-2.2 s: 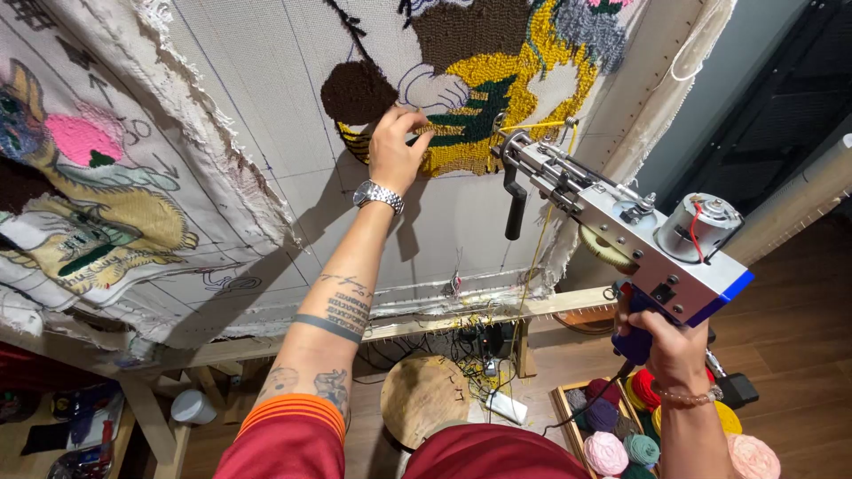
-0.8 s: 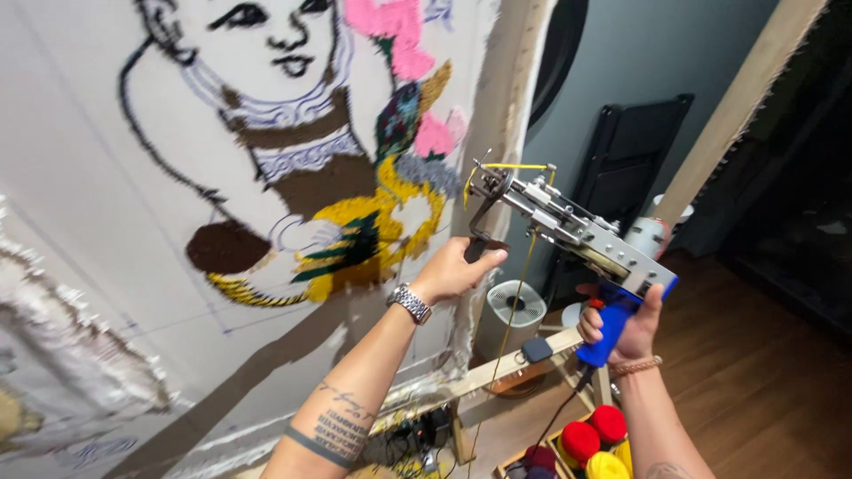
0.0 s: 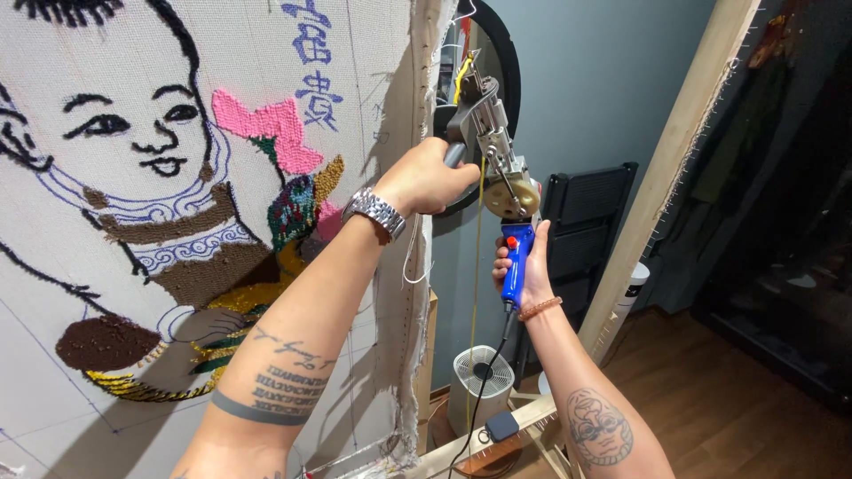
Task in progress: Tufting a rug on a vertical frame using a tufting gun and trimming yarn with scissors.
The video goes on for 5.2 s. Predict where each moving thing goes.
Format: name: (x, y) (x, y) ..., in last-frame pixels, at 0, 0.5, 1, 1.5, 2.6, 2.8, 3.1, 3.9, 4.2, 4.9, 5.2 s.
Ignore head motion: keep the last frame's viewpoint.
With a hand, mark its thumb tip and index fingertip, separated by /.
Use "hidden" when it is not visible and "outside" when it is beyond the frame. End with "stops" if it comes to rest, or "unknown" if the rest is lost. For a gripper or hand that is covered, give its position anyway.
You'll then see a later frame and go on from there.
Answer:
tufting gun with blue handle: (507, 184) (479, 207) (469, 254) (469, 254) (469, 254) (469, 254) (469, 254) (469, 254) (469, 254) hidden hidden
small silver scissors: hidden hidden hidden hidden outside outside (249, 444) (231, 392) (224, 392) stops
left hand: (470, 177)/(458, 186) (463, 191)/(443, 208) (376, 285)/(382, 280) (231, 434)/(233, 433) outside outside outside (203, 371)/(189, 354) (199, 374)/(189, 356) (195, 372)/(192, 357) (193, 371)/(192, 357)
right hand: (549, 222)/(505, 242) (508, 239)/(472, 260) (448, 283)/(461, 277) outside outside outside (225, 458)/(225, 456) (205, 386)/(200, 380) (200, 385)/(195, 380) (196, 383)/(191, 378) (193, 381)/(189, 377)

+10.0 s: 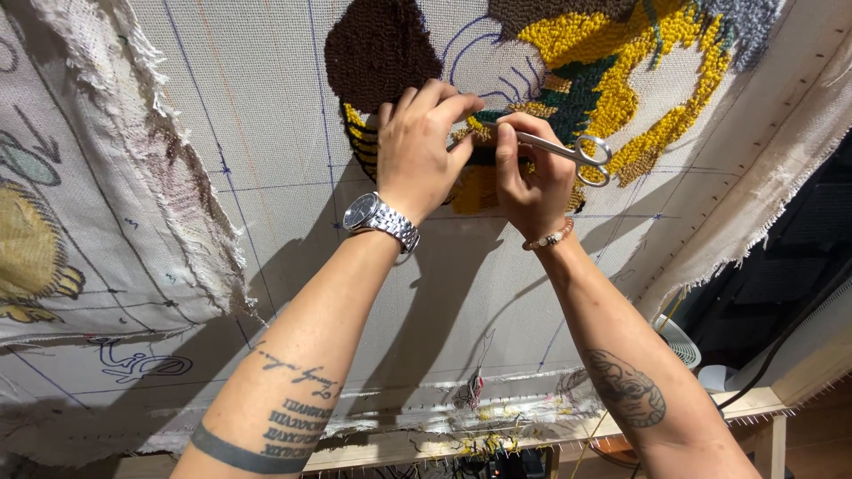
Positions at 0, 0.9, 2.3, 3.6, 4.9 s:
small silver scissors: (549, 146) (530, 145) (532, 156) (545, 153) (543, 155)

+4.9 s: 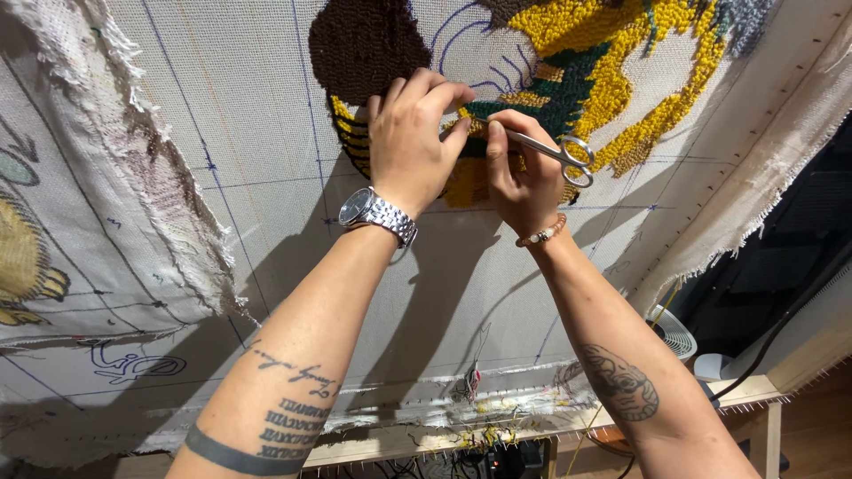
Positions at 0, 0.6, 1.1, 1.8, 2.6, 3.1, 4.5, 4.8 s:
small silver scissors: (535, 146) (528, 146) (544, 147) (578, 124) (599, 117) (550, 148) (542, 154) (556, 153)
left hand: (467, 121)/(470, 103) (466, 112)/(470, 102) (469, 132)/(462, 108) (483, 162)/(474, 162) (460, 115)/(462, 122) (465, 145)/(474, 109) (470, 113)/(472, 102) (467, 111)/(471, 104)
right hand: (496, 128)/(491, 121) (488, 130)/(485, 117) (499, 130)/(492, 124) (528, 109)/(514, 114) (551, 104)/(537, 108) (504, 129)/(495, 124) (507, 135)/(500, 125) (517, 130)/(505, 125)

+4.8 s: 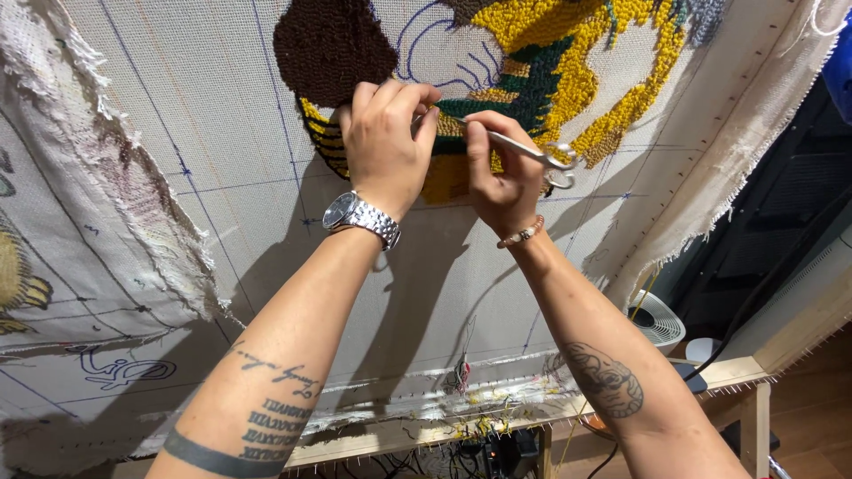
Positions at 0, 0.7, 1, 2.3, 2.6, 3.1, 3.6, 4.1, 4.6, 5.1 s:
small silver scissors: (516, 146) (570, 166) (551, 162) (528, 145) (527, 143) (527, 142) (529, 140) (541, 138) (533, 142) (520, 143)
left hand: (433, 108)/(436, 101) (462, 126)/(455, 110) (471, 130)/(475, 105) (463, 125)/(469, 101) (463, 125)/(470, 99) (462, 121)/(468, 100) (462, 124)/(468, 100) (466, 126)/(467, 108) stops
right hand: (478, 125)/(467, 121) (547, 163)/(522, 184) (519, 142)/(507, 129) (498, 129)/(485, 123) (497, 127)/(483, 125) (498, 126)/(484, 121) (501, 124)/(487, 123) (513, 124)/(495, 122) (504, 127)/(492, 123) (488, 128)/(485, 117)

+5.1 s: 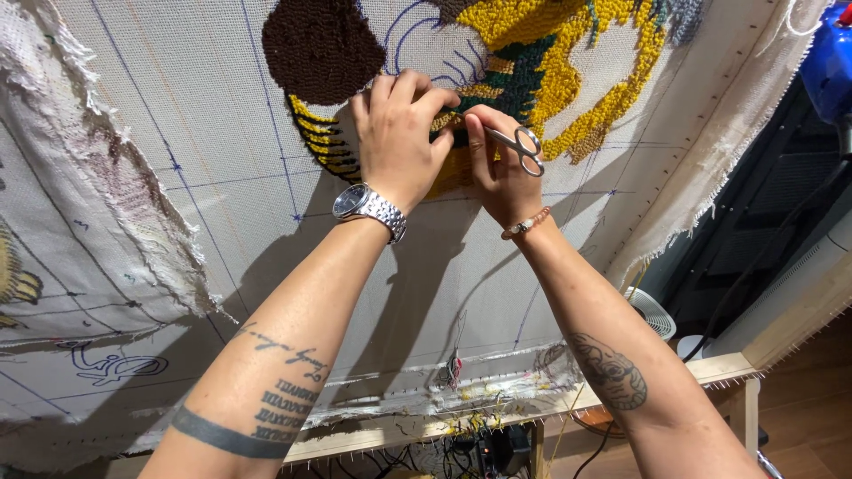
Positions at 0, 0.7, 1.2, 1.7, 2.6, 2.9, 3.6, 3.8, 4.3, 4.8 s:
right hand: (472, 124)/(470, 114) (487, 127)/(475, 122) (488, 125)/(475, 123) (490, 125)/(475, 121) (477, 123)/(469, 121) (477, 122)/(468, 120) (475, 120)/(465, 117) (470, 123)/(463, 116) (475, 119)/(467, 118) (481, 119)/(468, 121)

